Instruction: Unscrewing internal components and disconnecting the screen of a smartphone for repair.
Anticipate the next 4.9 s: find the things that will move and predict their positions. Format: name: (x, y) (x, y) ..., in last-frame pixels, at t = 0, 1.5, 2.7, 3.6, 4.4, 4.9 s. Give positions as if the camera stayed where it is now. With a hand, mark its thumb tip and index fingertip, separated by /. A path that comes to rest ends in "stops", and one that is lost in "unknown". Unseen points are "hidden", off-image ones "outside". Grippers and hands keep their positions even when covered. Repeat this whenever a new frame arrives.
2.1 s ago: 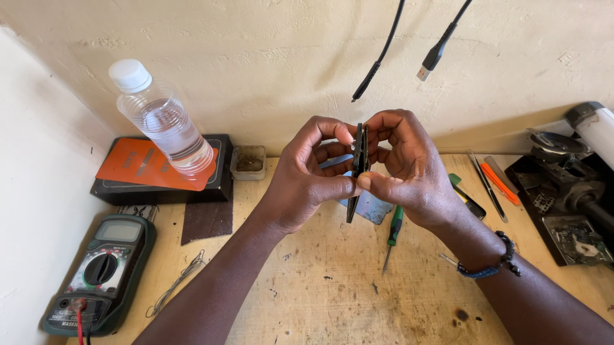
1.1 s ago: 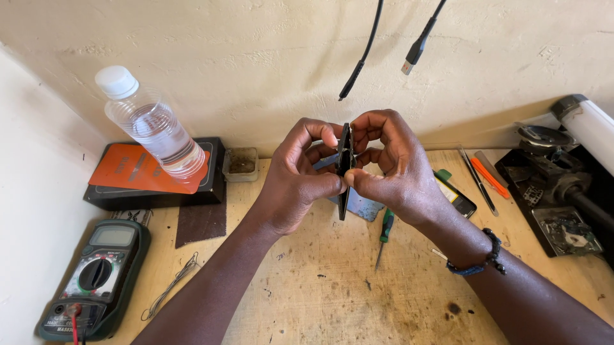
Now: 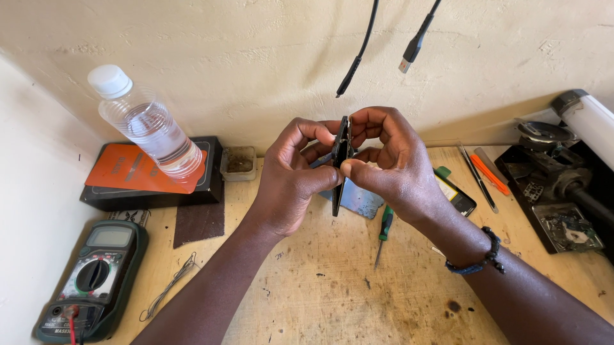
smartphone mid-frame with orange flex cables: (339, 166) (330, 172) (329, 170) (333, 183) (328, 183) (336, 183)
smartphone screen panel: (345, 165) (343, 181) hidden hidden hidden hidden
left hand: (341, 176)/(327, 144) (309, 195)/(324, 148) (337, 142)/(314, 105) (346, 150)/(347, 135) (340, 147)/(343, 138) (346, 151)/(351, 137)
right hand: (347, 168)/(351, 125) (319, 198)/(372, 145) (364, 134)/(350, 137) (356, 142)/(360, 134) (353, 147)/(360, 131) (367, 141)/(358, 139)

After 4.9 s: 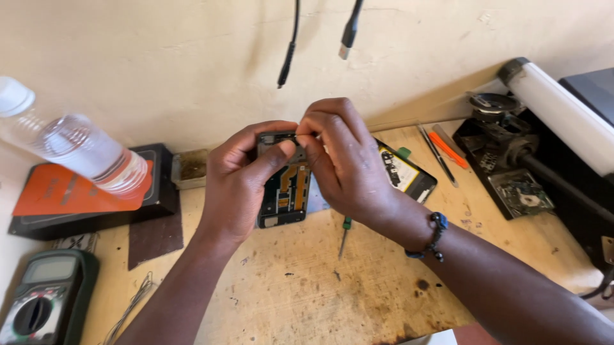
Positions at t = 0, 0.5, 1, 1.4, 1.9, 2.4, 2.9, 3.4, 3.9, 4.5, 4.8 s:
smartphone mid-frame with orange flex cables: (284, 180) (287, 178) (296, 184) (304, 193) (330, 205) (368, 224) (365, 217) (318, 202) (293, 198) (287, 197) (282, 193)
black metal tweezers: (437, 155) (437, 155) (437, 155) (437, 155) hidden hidden hidden (358, 121) (316, 146) (327, 161) (327, 146)
left hand: (292, 145)/(297, 130) (291, 144)/(298, 130) (294, 143)/(301, 126) (295, 146)/(304, 140) (334, 162)/(344, 148) (381, 179)/(390, 172) (373, 174)/(384, 166) (317, 162)/(330, 147) (288, 160)/(303, 146) (284, 155)/(299, 140) (280, 152)/(292, 139)
right hand: (308, 133)/(300, 131) (309, 129)/(299, 136) (307, 130)/(300, 129) (313, 130)/(303, 133) (381, 122)/(376, 116) (420, 132)/(421, 129) (416, 128)/(419, 123) (350, 118)/(345, 117) (300, 142)/(297, 140) (302, 140)/(298, 145) (310, 150)/(295, 151)

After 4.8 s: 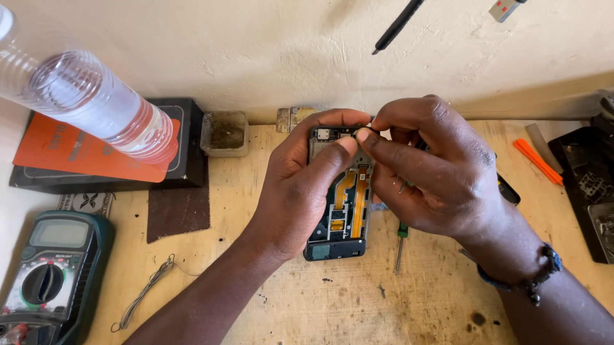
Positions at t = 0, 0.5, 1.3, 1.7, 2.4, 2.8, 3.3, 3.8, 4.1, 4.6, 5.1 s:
smartphone mid-frame with orange flex cables: (341, 195) (345, 194) (339, 192) (341, 197) (341, 200) (342, 199) (342, 198) (343, 199) (342, 199) (346, 201) (350, 208)
black metal tweezers: (417, 146) (421, 139) (426, 128) (435, 136) (421, 140) (436, 136) (429, 137) (422, 139) (405, 139) (407, 133) (388, 165)
left hand: (350, 141)/(366, 124) (364, 147)/(375, 130) (355, 142)/(359, 126) (353, 144)/(359, 130) (352, 145)/(360, 128) (358, 147)/(365, 133) (359, 145)/(366, 131) (356, 146)/(362, 130) (359, 146)/(365, 132) (367, 151)/(372, 138) (375, 155)/(382, 158)
right hand: (387, 144)/(368, 141) (412, 107)/(396, 73) (379, 119)/(368, 118) (380, 126)/(363, 126) (378, 129)/(364, 125) (389, 127)/(367, 132) (375, 130)/(366, 123) (374, 129)/(366, 131) (371, 132)/(366, 127) (375, 134)/(371, 125) (389, 132)/(355, 144)

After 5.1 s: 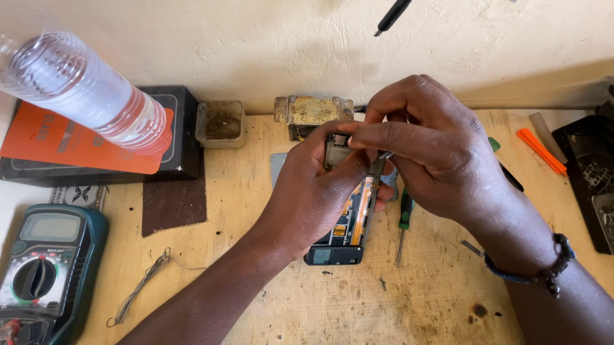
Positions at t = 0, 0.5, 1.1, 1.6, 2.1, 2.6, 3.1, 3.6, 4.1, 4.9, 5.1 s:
smartphone mid-frame with orange flex cables: (349, 198) (348, 207) (348, 202) (351, 197) (349, 197) (330, 176) (300, 153) (314, 166) (326, 172) (336, 155) (338, 152)
black metal tweezers: (389, 153) (390, 148) (436, 104) (456, 117) (470, 127) (424, 132) (381, 166) (373, 211) stops
left hand: (374, 144)/(381, 146) (373, 155)/(376, 161) (369, 158)/(377, 141) (371, 154)/(380, 129) (366, 153)/(372, 127) (341, 131)/(346, 102) (305, 106)/(311, 69) (327, 120)/(333, 89) (336, 128)/(343, 109) (341, 112)/(339, 104) (344, 114)/(343, 113)
right hand: (389, 119)/(353, 132) (385, 128)/(355, 141) (406, 105)/(402, 111) (485, 121)/(473, 131) (470, 143)/(465, 154) (415, 146)/(406, 143) (375, 129)/(375, 119) (366, 152)/(364, 163) (379, 125)/(361, 116) (364, 142)/(357, 113) (365, 138)/(361, 108)

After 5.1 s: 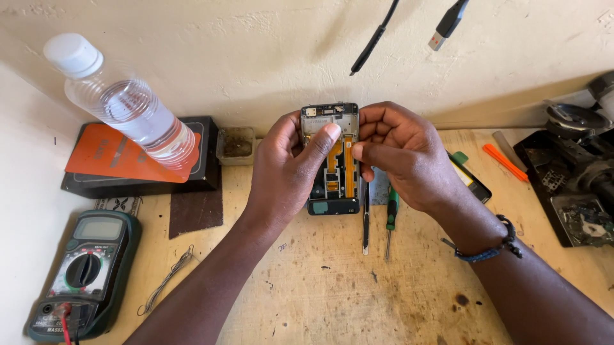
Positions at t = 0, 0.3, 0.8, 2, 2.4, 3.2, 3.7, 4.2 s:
smartphone mid-frame with orange flex cables: (332, 159) (325, 166) (318, 166) (323, 170) (323, 171) (341, 155) stops
smartphone screen panel: hidden hidden (340, 170) (344, 176) (342, 179) (356, 150) (360, 149) (361, 149)
left hand: (334, 127)/(334, 129) (359, 144)/(333, 125) (346, 139)/(321, 122) (346, 152)/(326, 129) (348, 166)/(332, 110) (360, 180)/(350, 100) stops
right hand: (353, 148)/(349, 126) (351, 161)/(340, 141) (346, 169)/(328, 148) (356, 175)/(331, 153) (348, 189)/(330, 127) (348, 190)/(343, 113) (345, 192)/(350, 114) (349, 190)/(352, 113)

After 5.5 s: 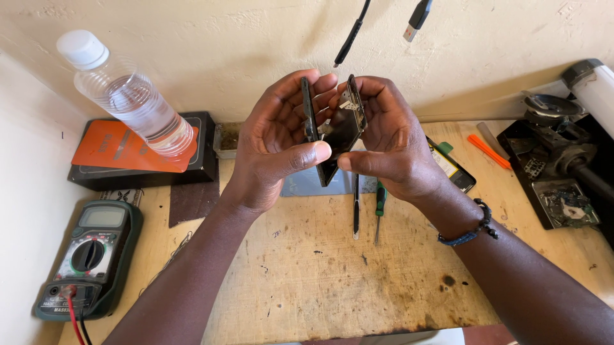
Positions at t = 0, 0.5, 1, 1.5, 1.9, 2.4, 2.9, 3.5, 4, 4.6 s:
smartphone mid-frame with orange flex cables: (313, 129) (310, 126) (306, 123) (301, 119) (294, 115) (281, 109) (268, 100) (274, 81) (264, 80) (296, 89)
smartphone screen panel: (344, 130) (347, 126) (351, 122) (357, 117) (361, 114) (364, 111) (369, 110) (388, 100) (398, 93) (408, 84)
left hand: (325, 150)/(314, 74) (320, 147)/(309, 72) (318, 146)/(303, 69) (310, 138)/(293, 63) (300, 132)/(283, 57) (280, 122)/(267, 49) (254, 110)/(243, 38) (309, 135)/(281, 54) (300, 137)/(281, 53) (321, 150)/(300, 68)
right hand: (339, 161)/(346, 89) (345, 158)/(351, 85) (348, 155)/(355, 82) (355, 150)/(366, 77) (358, 145)/(367, 72) (362, 139)/(369, 72) (344, 151)/(349, 87) (365, 132)/(371, 79) (381, 123)/(380, 72) (393, 113)/(385, 61)

